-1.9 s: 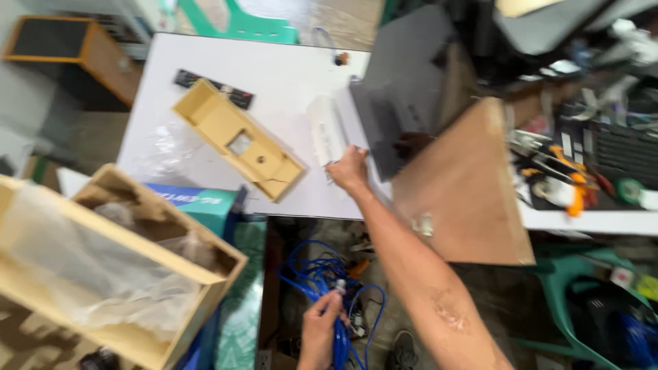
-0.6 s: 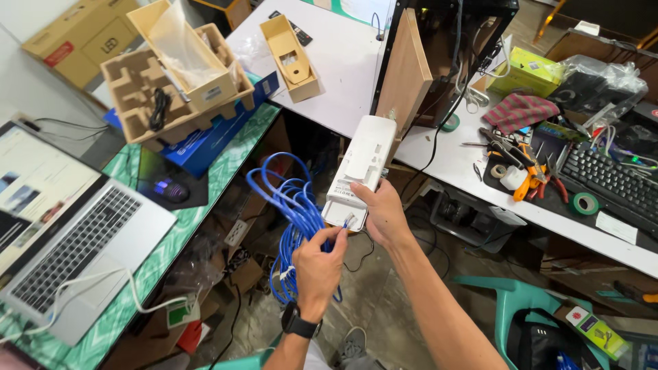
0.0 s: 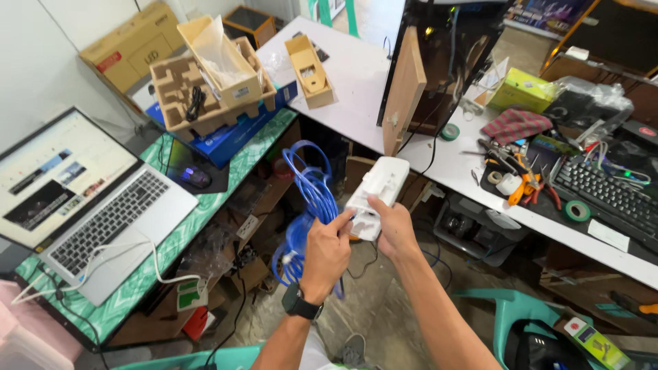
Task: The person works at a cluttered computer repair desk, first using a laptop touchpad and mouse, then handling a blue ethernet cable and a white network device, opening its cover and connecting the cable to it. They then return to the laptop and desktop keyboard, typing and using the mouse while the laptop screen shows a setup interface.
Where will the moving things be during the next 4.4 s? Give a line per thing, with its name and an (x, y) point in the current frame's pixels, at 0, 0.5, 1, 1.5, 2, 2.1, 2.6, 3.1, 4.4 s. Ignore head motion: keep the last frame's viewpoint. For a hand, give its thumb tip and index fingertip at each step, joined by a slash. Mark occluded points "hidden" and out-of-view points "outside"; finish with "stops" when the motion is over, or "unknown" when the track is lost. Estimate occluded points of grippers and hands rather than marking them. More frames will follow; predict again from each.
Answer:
white network device: (376, 193) (426, 192) (456, 189) (480, 193) (488, 199) (485, 201) (484, 203) (437, 207) (412, 223)
coiled blue ethernet cable: (309, 211) (360, 208) (389, 191) (384, 193) (397, 198) (400, 196) (410, 236) (424, 262) (449, 267)
left hand: (349, 224)/(353, 210) (390, 224)/(390, 220) (415, 208)/(411, 210) (435, 216)/(430, 214) (442, 218)/(436, 218) (444, 220)/(440, 219) (418, 190)/(433, 204) (439, 205)/(448, 212) (418, 225)/(419, 224)
right hand: (372, 197)/(366, 194) (414, 197)/(411, 191) (441, 191)/(439, 184) (458, 197)/(456, 190) (459, 205)/(460, 198) (460, 207)/(457, 200) (485, 219)/(480, 209) (469, 224)/(465, 222) (511, 223)/(513, 224)

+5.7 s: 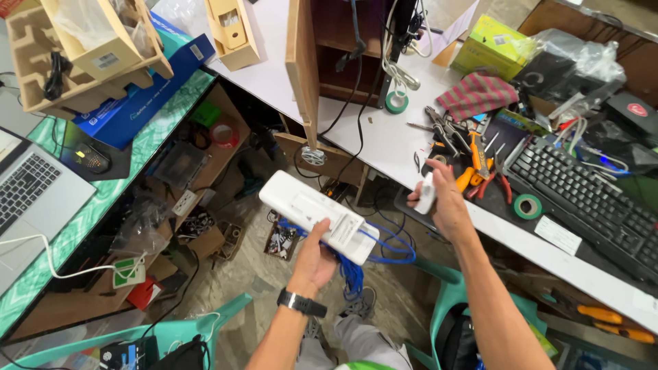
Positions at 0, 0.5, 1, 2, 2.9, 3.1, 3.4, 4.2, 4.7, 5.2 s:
white network device: (318, 216) (303, 212) (264, 218) (218, 242) (220, 260) (219, 263) (224, 258) (254, 252) (243, 232) (238, 233)
coiled blue ethernet cable: (355, 267) (305, 276) (289, 289) (255, 326) (257, 344) (257, 346) (262, 339) (275, 334) (270, 323) (246, 313)
small white device cover: (426, 193) (382, 233) (364, 272) (347, 288) (352, 298) (352, 297) (352, 294) (327, 307) (295, 293) (293, 310)
left hand: (325, 223)/(332, 214) (322, 229)/(319, 210) (283, 234)/(281, 210) (250, 274)/(245, 231) (258, 299)/(259, 260) (254, 297)/(256, 255) (260, 291)/(256, 249) (270, 281)/(286, 249) (232, 245)/(269, 227) (239, 260)/(261, 226)
right hand: (437, 172)/(426, 166) (378, 234)/(387, 201) (346, 305)/(364, 231) (326, 319)/(352, 246) (328, 326)/(355, 258) (329, 325)/(356, 257) (328, 320)/(357, 253) (296, 334)/(348, 250) (320, 323)/(316, 273) (316, 315)/(317, 279)

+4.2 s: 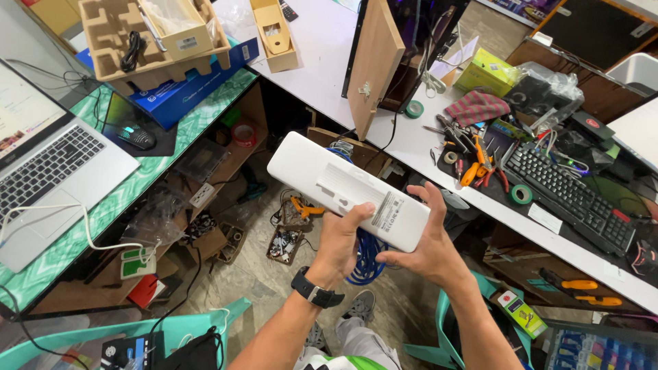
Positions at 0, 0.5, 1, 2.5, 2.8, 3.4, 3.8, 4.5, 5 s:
white network device: (347, 191) (332, 176) (332, 173) (363, 191) (392, 193) (369, 155) (328, 121) (316, 88) (330, 75)
coiled blue ethernet cable: (366, 257) (353, 252) (335, 241) (304, 186) (310, 186) (274, 115) (270, 67) (282, 66) (300, 37)
small white device cover: (414, 228) (382, 223) (384, 233) hidden (377, 262) (367, 208) (329, 146) hidden hidden
left hand: (369, 208)/(370, 192) (334, 182)/(351, 177) (344, 191)/(349, 173) (374, 251)/(356, 205) (312, 219)/(277, 163) (261, 121)/(255, 113) (274, 60)/(268, 59) (308, 51)/(294, 44) (320, 32)/(308, 16)
right hand: (379, 261)/(430, 184) (407, 242)/(394, 211) (398, 242)/(392, 219) (353, 269)/(367, 205) (371, 250)/(377, 217) (366, 189)/(363, 166) (325, 126)/(331, 121) (298, 82)/(330, 73) (306, 76)/(315, 71)

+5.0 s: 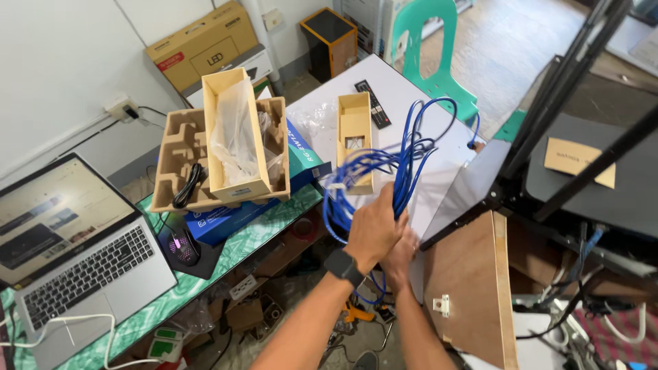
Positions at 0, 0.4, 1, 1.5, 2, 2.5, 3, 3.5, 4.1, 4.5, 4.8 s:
white network device: (419, 197) (404, 210) (404, 210) (404, 210) (404, 210) (404, 210) hidden hidden hidden hidden hidden
coiled blue ethernet cable: (386, 175) (405, 164) (403, 184) (335, 266) stops
left hand: (406, 210)/(394, 184) (379, 157)/(376, 165) (383, 169)/(366, 175) (361, 190)/(365, 192) (229, 263)/(236, 256) (96, 339)/(87, 334) (95, 340)/(77, 334) (107, 334)/(82, 327) (169, 316)/(162, 296) stops
right hand: (382, 223)/(397, 213) (398, 249)/(415, 232) (403, 265)/(418, 243) (367, 260)/(373, 244) (255, 285)/(254, 273) (185, 270)/(184, 252) (185, 259)/(182, 240) stops

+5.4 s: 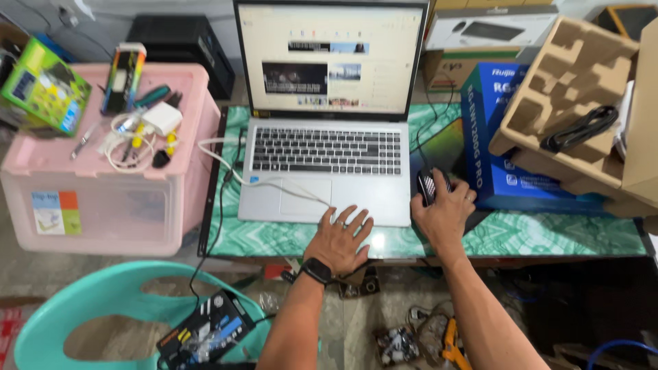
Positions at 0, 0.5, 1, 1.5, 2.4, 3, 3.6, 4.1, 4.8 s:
right hand: (419, 197)/(435, 171) (420, 197)/(437, 174) (420, 196)/(437, 174) (419, 196)/(430, 172) (419, 196)/(429, 173) (421, 198)/(429, 174) (421, 197)/(432, 173) (417, 192)/(447, 170) (464, 324)/(479, 310)

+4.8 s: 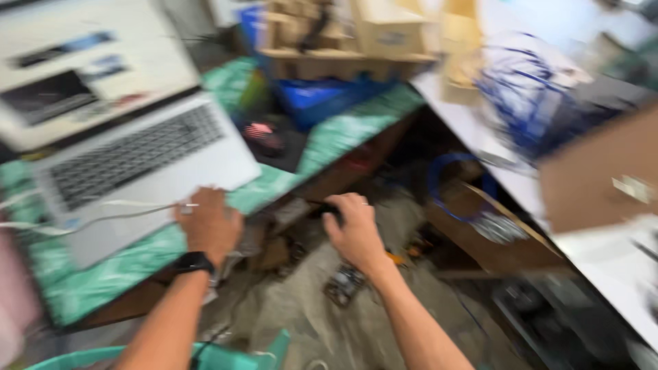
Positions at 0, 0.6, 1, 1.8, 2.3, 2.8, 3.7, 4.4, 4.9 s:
left hand: (235, 213)/(220, 192) (469, 323)/(476, 316) outside outside outside outside outside outside outside
right hand: (327, 217)/(330, 199) (560, 348)/(571, 338) outside outside outside outside outside outside outside

